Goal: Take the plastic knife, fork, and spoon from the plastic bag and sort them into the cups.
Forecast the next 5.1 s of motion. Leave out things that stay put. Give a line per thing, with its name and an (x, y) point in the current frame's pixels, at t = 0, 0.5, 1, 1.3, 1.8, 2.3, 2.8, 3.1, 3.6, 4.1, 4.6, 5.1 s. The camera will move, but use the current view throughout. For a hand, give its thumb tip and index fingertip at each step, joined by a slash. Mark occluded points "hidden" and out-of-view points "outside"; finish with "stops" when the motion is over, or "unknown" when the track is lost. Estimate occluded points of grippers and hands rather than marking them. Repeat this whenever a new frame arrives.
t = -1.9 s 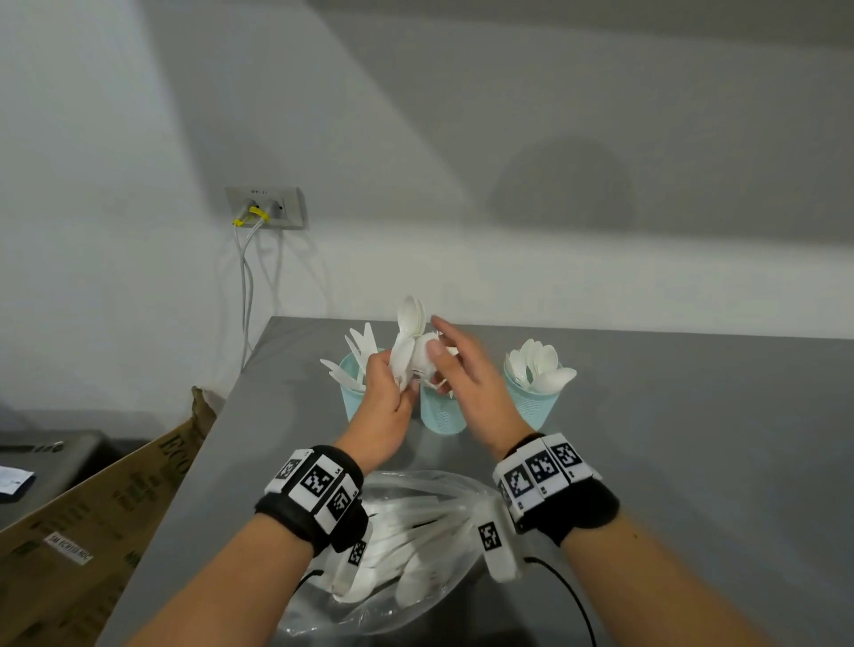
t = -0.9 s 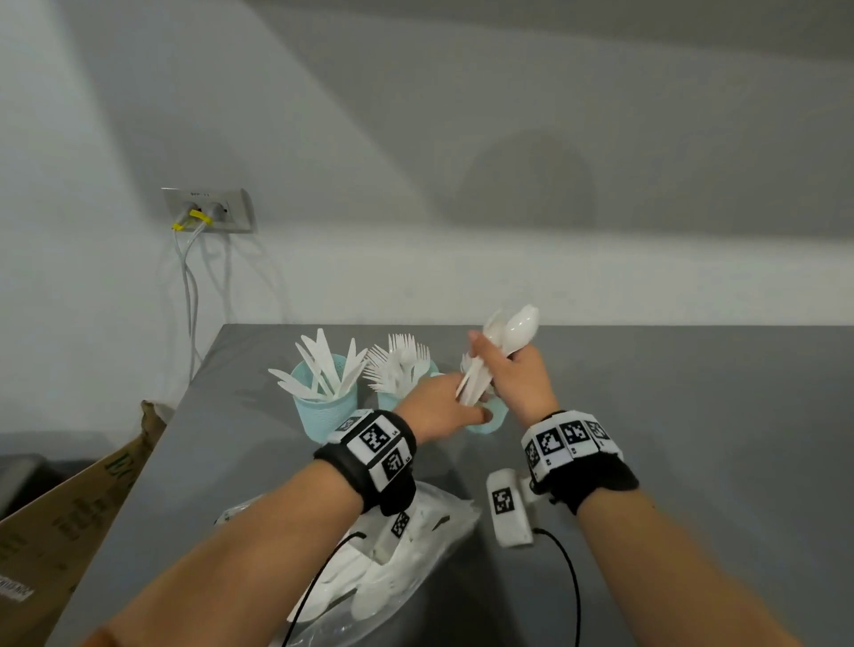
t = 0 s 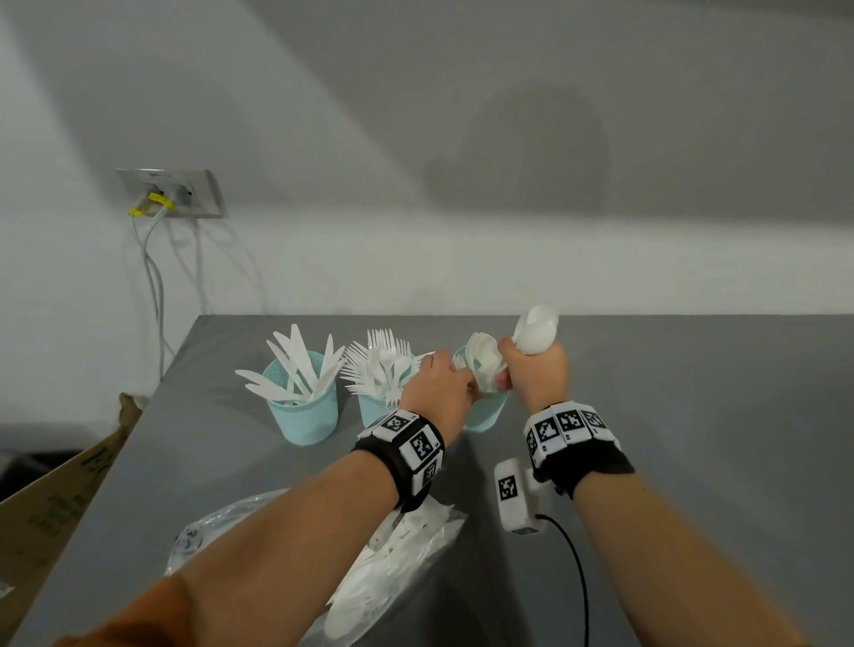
clear plastic bag: (360, 560) (360, 560) (313, 558) (329, 536) (341, 532) (329, 536) (318, 532) (316, 538) (301, 563) stops
bunch of white plastic spoons: (534, 336) (502, 362) hidden hidden hidden hidden hidden hidden hidden hidden hidden hidden
large bunch of white plastic cutlery: (390, 560) (390, 560) (390, 560) (281, 589) (229, 607) (257, 593) (283, 539) (301, 505) (211, 505) (203, 514) (184, 575) (172, 568)
left hand: (473, 384)/(468, 379) (472, 388)/(470, 374) (264, 545)/(293, 529) (221, 611)/(227, 522) (238, 602)/(235, 501) (211, 608)/(215, 496) (202, 601)/(197, 493) (224, 597)/(207, 496) (303, 557)/(279, 487) (281, 529)/(280, 469) (278, 547)/(267, 530) (276, 544)/(268, 514)
right hand: (505, 341)/(511, 350) (491, 362)/(508, 345) (361, 521)/(347, 513) (371, 558)/(351, 500) (291, 610)/(273, 519) (310, 596)/(315, 546) (329, 537)/(330, 511) (340, 510)/(346, 495) (213, 487)/(211, 483) (190, 524)/(222, 476) (212, 494)/(191, 497) (194, 509)/(188, 493)

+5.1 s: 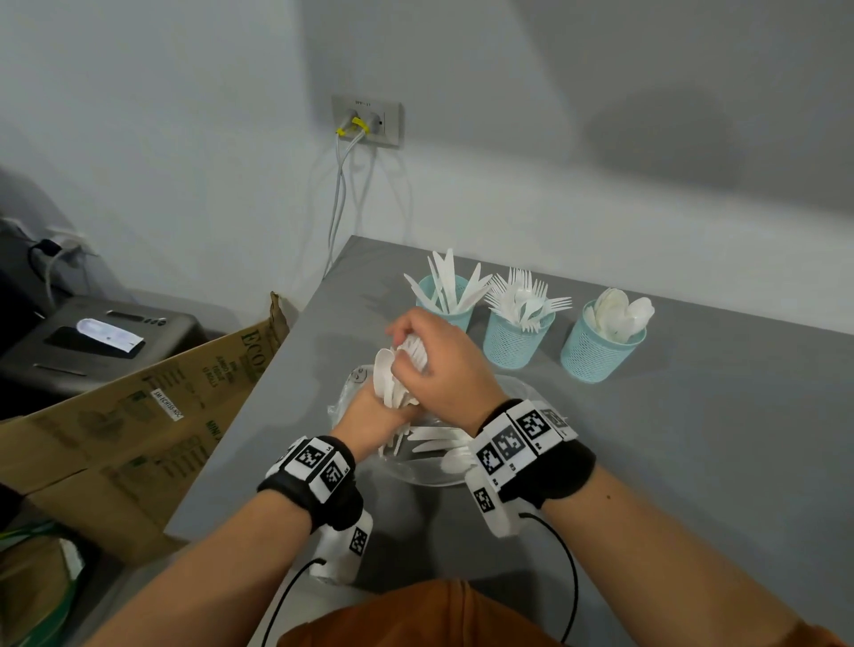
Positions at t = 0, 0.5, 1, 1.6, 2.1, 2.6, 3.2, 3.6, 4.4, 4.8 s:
large bunch of white plastic cutlery: (398, 378) (390, 373) (399, 378) (423, 341) (426, 329) (431, 313) (437, 312) (439, 308) (402, 279) (404, 280)
few white plastic knives: hidden hidden hidden (474, 247) (484, 285) (512, 213) (508, 256) (503, 235) (479, 231) (472, 255)
left hand: (425, 410)/(425, 385) (426, 396)/(428, 374) (426, 399)/(429, 380) (444, 365)/(443, 368) (450, 351)/(448, 348) (437, 336)/(440, 330) (464, 333)/(453, 314) (456, 329)/(451, 316) (425, 290)/(427, 285) (426, 290)/(426, 282)
right hand: (397, 353)/(392, 341) (379, 376)/(400, 316) (405, 346)/(401, 326) (507, 197)/(487, 200) (448, 289)/(450, 289) (501, 205)/(496, 215) (470, 249)/(469, 257) (474, 225)/(456, 235) (468, 223)/(463, 223) (463, 242)/(454, 245)

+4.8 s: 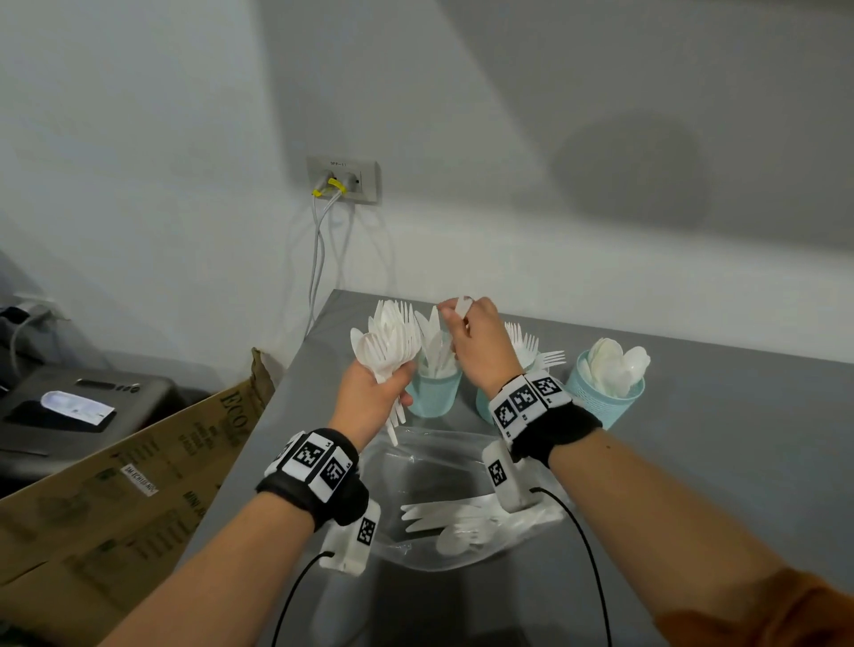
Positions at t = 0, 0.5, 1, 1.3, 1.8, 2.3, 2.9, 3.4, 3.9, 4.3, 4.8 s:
large bunch of white plastic cutlery: (387, 350) (391, 351) (391, 352) (389, 350) (401, 355) (412, 363) (417, 361) (389, 352) (389, 344) (402, 349) (438, 346)
few white plastic knives: (458, 317) (441, 336) hidden hidden hidden hidden hidden hidden hidden hidden hidden
white plastic knife: hidden hidden hidden hidden (425, 315) (459, 329) (480, 318) (456, 334) hidden hidden hidden
left hand: (411, 359)/(411, 350) (410, 365)/(410, 358) (407, 370)/(406, 348) (409, 372)/(403, 353) (421, 373)/(414, 362) (424, 387)/(417, 374) (428, 385)/(414, 356) (411, 374)/(400, 355) (407, 363)/(393, 339) (444, 382)/(419, 341) (470, 357)/(465, 352)
right hand: (447, 306)/(438, 307) (437, 336)/(430, 322) (395, 331)/(396, 331) (413, 351)/(407, 344) (445, 282)/(442, 281) (424, 325)/(422, 326) (446, 326)/(454, 309) (467, 287)/(445, 291) (419, 318)/(419, 313) (415, 344)/(432, 315) (477, 334)/(473, 322)

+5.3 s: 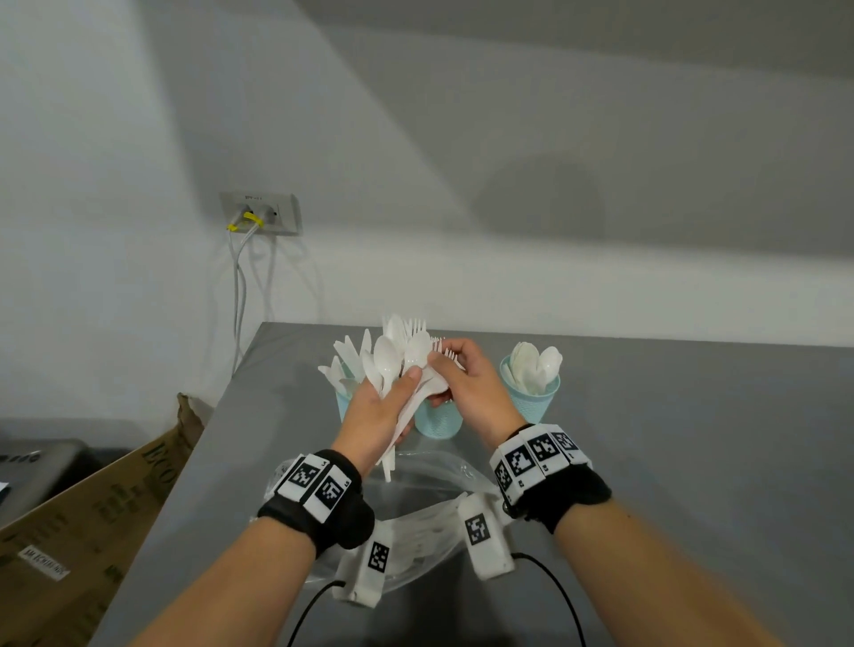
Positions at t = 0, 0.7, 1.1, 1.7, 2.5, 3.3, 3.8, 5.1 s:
large bunch of white plastic cutlery: (396, 363) (378, 357) (381, 355) (382, 356) (409, 366) (384, 359) (386, 354) (412, 371)
few white plastic forks: (430, 382) (474, 334) (452, 364) (456, 376) hidden hidden hidden hidden
left hand: (415, 366)/(424, 379) (396, 356)/(401, 373) (402, 358)/(410, 378) (401, 357)/(406, 374) (444, 385)/(436, 386) (403, 361)/(420, 372) (408, 362)/(404, 358) (421, 385)/(422, 376)
right hand: (431, 353)/(432, 351) (489, 288)/(469, 286) (434, 346)/(451, 378) (449, 371)/(448, 370) (452, 336)/(445, 347) (467, 314)/(445, 330) (454, 354)/(453, 334) (424, 345)/(416, 330)

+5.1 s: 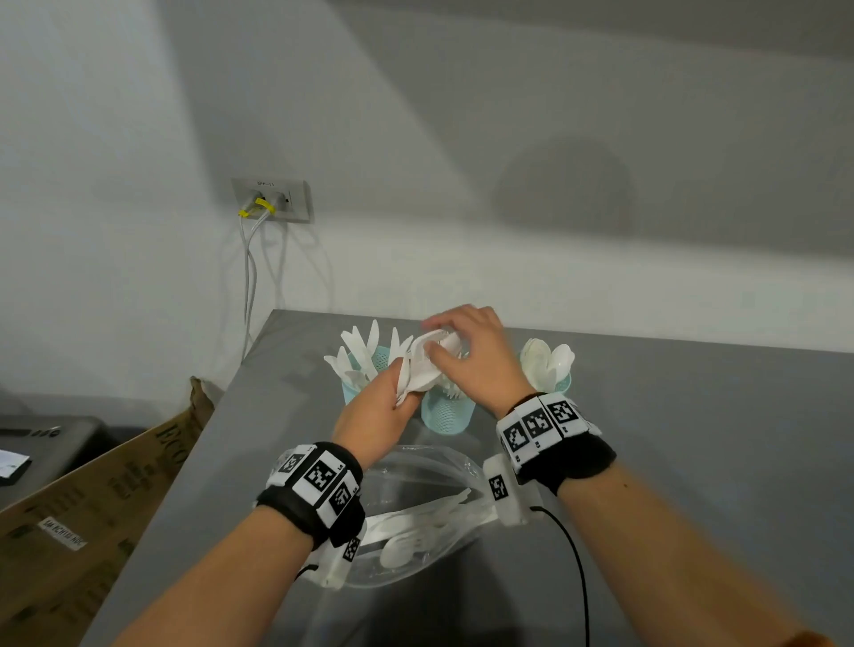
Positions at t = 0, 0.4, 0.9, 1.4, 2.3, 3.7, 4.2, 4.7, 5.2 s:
clear plastic bag: (407, 514) (407, 514) (407, 514) (407, 514) (407, 514) (390, 513) (405, 517) (400, 526) (399, 529)
large bunch of white plastic cutlery: (418, 365) (418, 371) (424, 355) (531, 349) (606, 344) hidden hidden hidden hidden
white plastic fork: hidden (484, 300) (466, 363) hidden hidden hidden hidden hidden hidden
small bunch of white plastic cutlery, mostly knives: (420, 528) (420, 528) (420, 528) (420, 528) (420, 528) (420, 528) (413, 528) (406, 472) (403, 399)
left hand: (426, 380)/(428, 371) (426, 381)/(426, 363) (430, 387)/(420, 355) (535, 373)/(547, 356) (541, 388)/(525, 373) (362, 499)/(362, 460) (326, 565)/(319, 457) (330, 549)/(314, 472) (408, 480)/(399, 444)
right hand: (431, 339)/(424, 323) (517, 265)/(503, 252) (469, 350)/(465, 366) (497, 353)/(494, 355) (571, 333)/(573, 359) (426, 496)/(409, 487) (453, 537)/(440, 502) (438, 508)/(434, 491) (364, 444)/(376, 423)

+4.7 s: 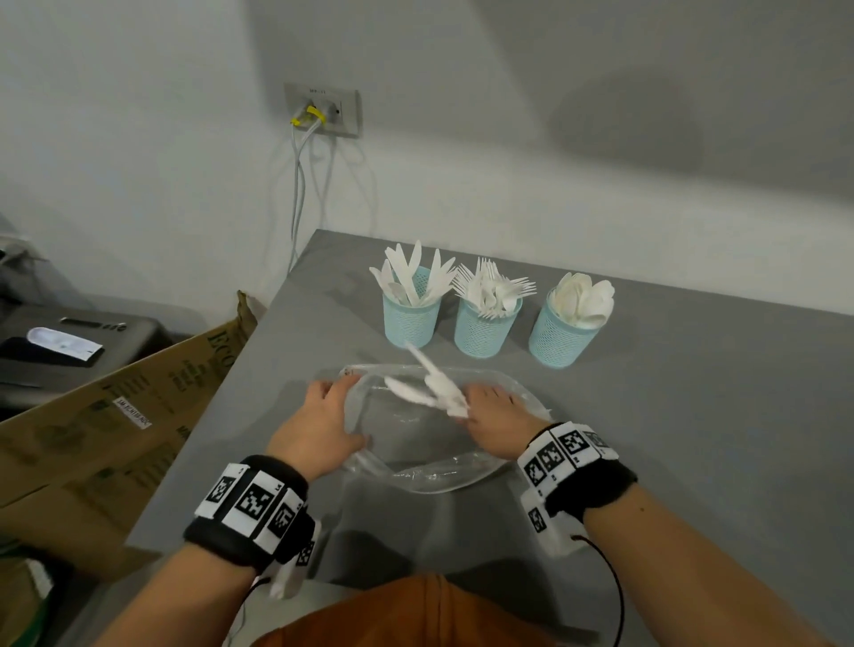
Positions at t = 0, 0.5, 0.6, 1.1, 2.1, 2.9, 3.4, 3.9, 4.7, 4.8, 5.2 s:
small bunch of white plastic cutlery, mostly knives: (435, 390) (439, 319) (436, 318) (425, 369) (433, 338) (447, 296) (438, 245) (411, 278) hidden hidden hidden
white plastic fork: hidden hidden hidden hidden hidden (406, 308) (358, 286) (360, 270) (522, 269) (509, 293) hidden
white plastic spoon: hidden hidden hidden hidden hidden hidden (376, 280) (380, 258) (452, 274) (462, 282) (499, 299)
left hand: (368, 434)/(356, 370) (444, 380)/(437, 351) (436, 376)/(439, 351) (422, 400)/(438, 377) (430, 360)/(436, 360) (408, 314)/(423, 330) (357, 285)/(378, 300) (360, 274)/(381, 281) (434, 299)/(438, 305) (441, 309)/(446, 315) (478, 323)/(479, 325)
right hand: (466, 415)/(463, 402) (407, 342)/(416, 331) (401, 351)/(396, 334) (409, 390)/(414, 352) (445, 305)/(447, 315) (451, 265)/(440, 280) (439, 198)/(436, 216) (413, 236)/(402, 257) (542, 246)/(539, 247) (525, 271)/(519, 272) (515, 277)/(505, 271)

